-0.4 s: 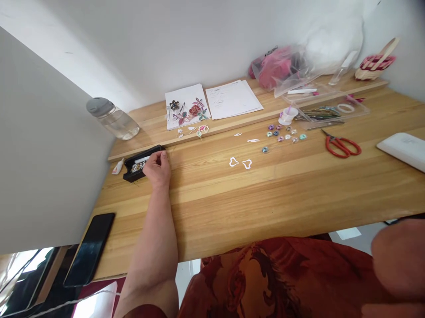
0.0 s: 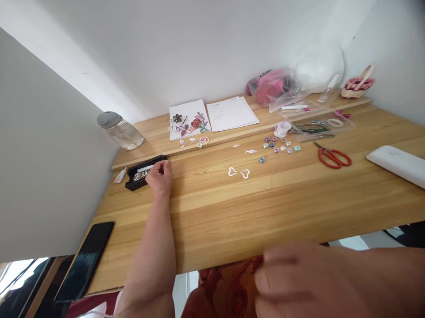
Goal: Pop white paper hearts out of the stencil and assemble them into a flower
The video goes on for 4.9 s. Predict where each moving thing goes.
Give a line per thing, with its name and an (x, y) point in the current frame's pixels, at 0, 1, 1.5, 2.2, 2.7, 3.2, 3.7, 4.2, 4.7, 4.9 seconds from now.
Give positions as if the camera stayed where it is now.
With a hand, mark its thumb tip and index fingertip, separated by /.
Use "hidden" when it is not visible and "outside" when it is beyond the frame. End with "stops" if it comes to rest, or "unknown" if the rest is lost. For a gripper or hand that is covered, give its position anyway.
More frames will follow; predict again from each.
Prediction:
white plastic wire spool with purple tie: (282, 129) (282, 129) (281, 128) (248, 152) (263, 163) (257, 183) (256, 189) (258, 198) (260, 204) (259, 204)
left hand: (168, 162)/(169, 162) (170, 162)/(170, 163) (170, 162)/(169, 162) (239, 156)/(234, 155) (229, 160)/(233, 166) (216, 156)/(222, 163) (238, 171)/(235, 164) (240, 181)/(227, 160) (228, 199)/(224, 191) (228, 203)/(225, 195)
right hand: outside/(250, 309) (305, 136)/(301, 133) (284, 131)/(282, 133) (258, 157)/(254, 159) (271, 166)/(266, 169) (270, 187)/(266, 191) (272, 194)/(265, 195) (276, 204)/(267, 206) (270, 212)/(264, 215) (268, 213)/(262, 211)

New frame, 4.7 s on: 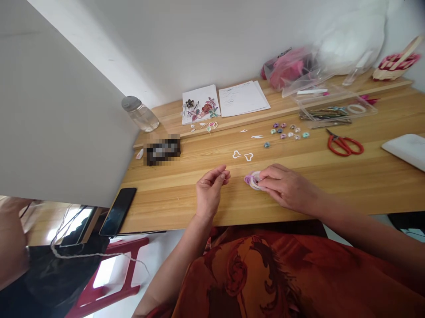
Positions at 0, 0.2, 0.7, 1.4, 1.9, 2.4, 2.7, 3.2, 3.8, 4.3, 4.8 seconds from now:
left hand: (226, 173)/(225, 167) (227, 176)/(225, 170) (231, 176)/(229, 173) (251, 181)/(252, 176) (247, 177)/(247, 174) (249, 177)/(241, 168) (251, 177)/(247, 171) (247, 177)/(244, 178) (249, 177)/(245, 179) (251, 180)/(249, 182) (250, 180)/(248, 182)
right hand: (263, 186)/(259, 190) (262, 188)/(257, 186) (249, 179)/(249, 176) (250, 172)/(245, 175) (254, 171)/(250, 175) (254, 174)/(253, 180) (253, 174)/(254, 179) (253, 173)/(255, 179) (251, 175)/(255, 181) stops

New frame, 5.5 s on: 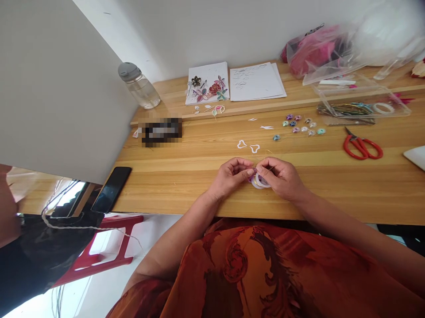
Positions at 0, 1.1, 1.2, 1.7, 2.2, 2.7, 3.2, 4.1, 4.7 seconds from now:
white plastic wire spool with purple tie: (260, 179) (261, 180) (260, 180) (261, 180) (259, 180) (260, 180) (260, 181) (262, 187) (261, 188)
thin gold wire: hidden (265, 154) (265, 154) (264, 153) (251, 167) (247, 168) (244, 177) (221, 166) (204, 171)
left hand: (256, 171)/(252, 166) (258, 178)/(254, 171) (258, 178)/(254, 171) (258, 176)/(253, 170) (254, 167)/(250, 166) (235, 168)/(240, 163) (235, 178)/(233, 182) (187, 152)/(189, 156) (152, 162)/(153, 165)
right hand: (257, 169)/(258, 173) (256, 168)/(258, 174) (257, 168)/(258, 174) (257, 168)/(260, 174) (256, 169)/(257, 174) (257, 168)/(258, 174) (256, 170)/(256, 175) (254, 178)/(254, 185) (253, 179)/(254, 186)

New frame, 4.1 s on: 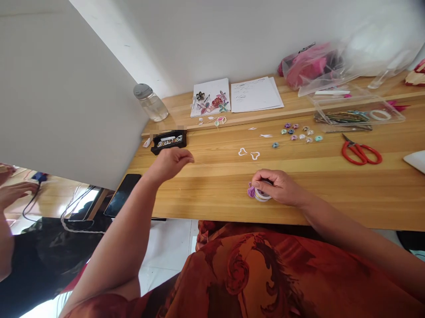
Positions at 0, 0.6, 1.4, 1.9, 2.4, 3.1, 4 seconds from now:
thin gold wire: (222, 172) (207, 177) (217, 182) (233, 186) (237, 181) (230, 180) (203, 184)
left hand: (191, 159)/(193, 164) (159, 169)/(160, 172) (178, 176)/(182, 178) unknown

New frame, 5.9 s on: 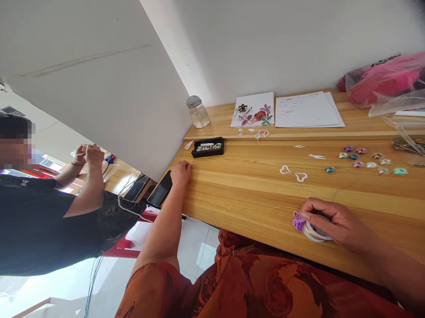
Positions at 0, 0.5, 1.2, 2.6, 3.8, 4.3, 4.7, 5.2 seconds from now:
white plastic wire spool with purple tie: (314, 228) (314, 228) (312, 227) (328, 223) (416, 202) outside stops
thin gold wire: (243, 188) (244, 191) (258, 200) (289, 195) (327, 177) (305, 184) (306, 189) (303, 188)
left hand: (190, 165)/(189, 166) (190, 171)/(194, 169) (228, 182)/(229, 183) (263, 187)/(263, 191) (295, 173)/(288, 177) (308, 184)/(299, 188) (304, 188)/(299, 191) (302, 187)/(295, 191)
right hand: (302, 213)/(304, 222) (302, 215)/(304, 222) (301, 214)/(305, 222) (321, 210)/(320, 218) outside (312, 187)/(305, 186) (313, 191)/(313, 196) (311, 190)/(306, 191)

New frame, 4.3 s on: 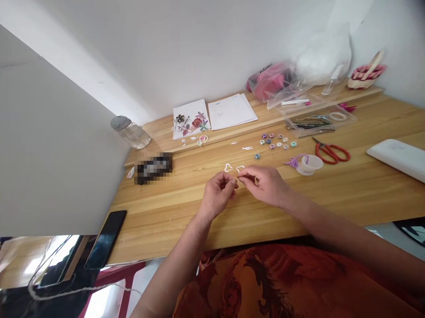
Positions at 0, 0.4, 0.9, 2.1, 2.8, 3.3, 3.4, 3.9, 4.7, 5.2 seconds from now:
left hand: (238, 180)/(235, 184) (239, 182)/(238, 186) (237, 182)/(234, 187) (237, 170)/(231, 174) (234, 170)/(230, 175) (234, 171)/(233, 171) (233, 171)/(232, 170) (237, 173)/(237, 168) (237, 175)/(237, 170) (239, 172)/(235, 178)
right hand: (242, 180)/(238, 181) (245, 182)/(247, 186) (244, 182)/(242, 183) (248, 171)/(247, 171) (245, 179)/(244, 180) (248, 172)/(250, 176) (248, 172)/(250, 176) (245, 174)/(241, 173) (251, 171)/(246, 174) (251, 171)/(250, 176)

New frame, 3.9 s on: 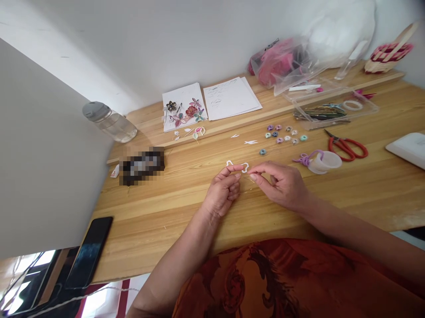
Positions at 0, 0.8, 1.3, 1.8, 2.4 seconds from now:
thin gold wire: (246, 177) (247, 178) (248, 178) (237, 186) (242, 179)
left hand: (244, 175)/(242, 169) (244, 177)/(243, 171) (247, 175)/(240, 180) (239, 170)/(235, 174) (244, 173)/(239, 178)
right hand: (254, 177)/(248, 175) (260, 172)/(253, 175) (259, 172)/(257, 177) (245, 189)/(244, 190) (244, 179)/(247, 183)

